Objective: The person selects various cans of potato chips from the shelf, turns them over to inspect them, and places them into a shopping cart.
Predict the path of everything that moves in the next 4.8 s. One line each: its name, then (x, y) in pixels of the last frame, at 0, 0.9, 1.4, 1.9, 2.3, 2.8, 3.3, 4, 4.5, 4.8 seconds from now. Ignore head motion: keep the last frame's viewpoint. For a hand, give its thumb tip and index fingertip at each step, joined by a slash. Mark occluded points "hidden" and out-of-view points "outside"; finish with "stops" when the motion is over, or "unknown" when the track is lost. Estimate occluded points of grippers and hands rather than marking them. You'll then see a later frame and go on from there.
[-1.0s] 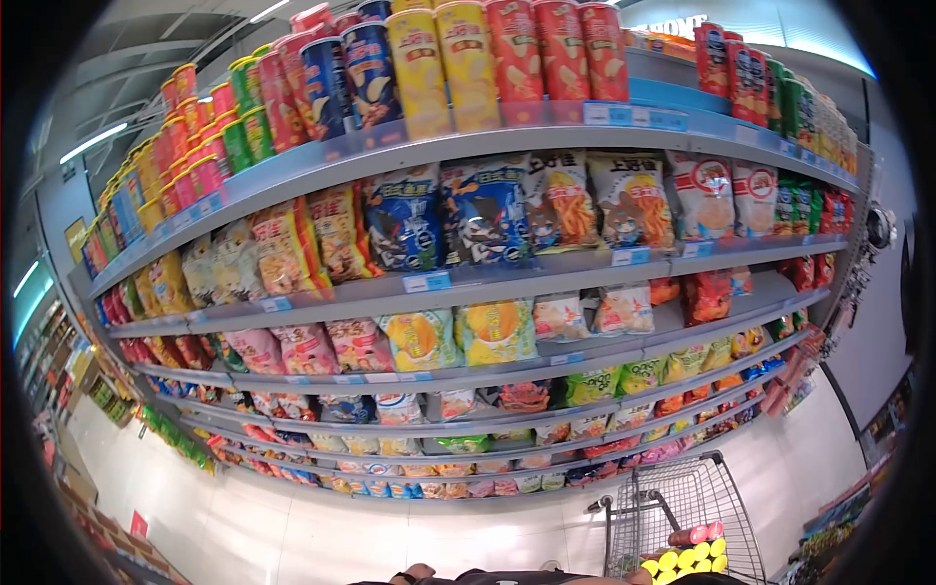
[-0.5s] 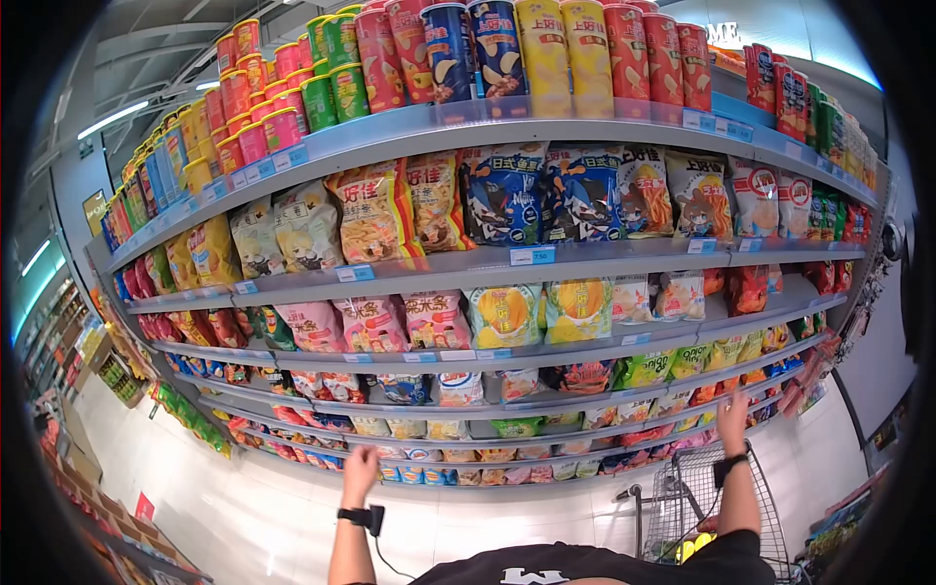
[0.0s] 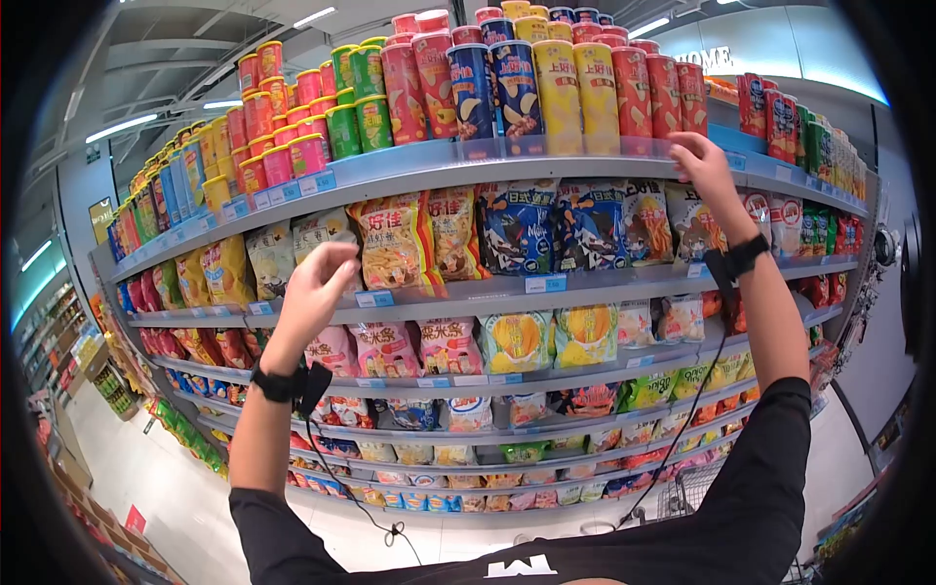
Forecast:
blue potato chip can: (472, 99) (470, 90) (467, 68) (478, 79) (491, 217) (514, 338) (578, 361) (599, 392) (628, 392) (663, 392)
left hand: (350, 262)/(353, 252) (478, 103)/(462, 107) (473, 70)/(452, 71) (461, 87)/(456, 72) (484, 251)/(462, 212) (507, 371)/(492, 343) (578, 405)/(548, 370) (582, 427)/(576, 402) (619, 430)/(606, 403) (659, 429)/(637, 397)
right hand: (675, 147)/(669, 138) (482, 115)/(492, 122) (474, 87)/(496, 79) (483, 86)/(508, 76) (505, 242)/(521, 215) (543, 358)/(538, 335) (591, 396)/(578, 366) (621, 417)/(600, 385) (652, 416)/(638, 381) (702, 412)/(683, 376)

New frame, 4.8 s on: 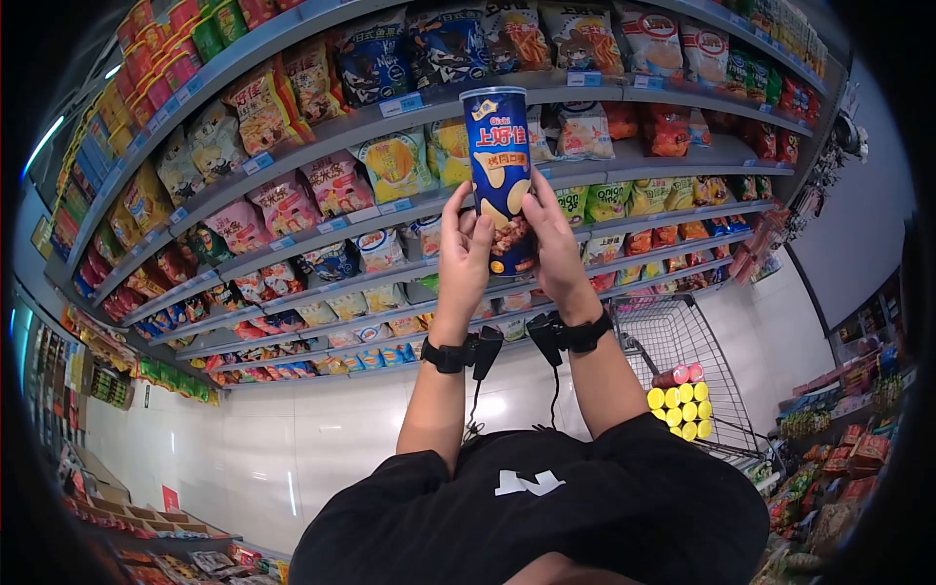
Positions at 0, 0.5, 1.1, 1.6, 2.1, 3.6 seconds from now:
blue potato chip can: (500, 180) (589, 182) (644, 219) (695, 278) (700, 345) (676, 366)
left hand: (489, 215)/(473, 188) (568, 206)/(565, 175) (618, 227)/(637, 217) (674, 302)/(695, 273) (688, 354)/(703, 337) (663, 332)/(662, 328)
right hand: (534, 193)/(522, 162) (597, 201)/(605, 175) (631, 221)/(672, 209) (720, 260)/(750, 248) (710, 341)/(728, 329) (656, 366)/(665, 364)

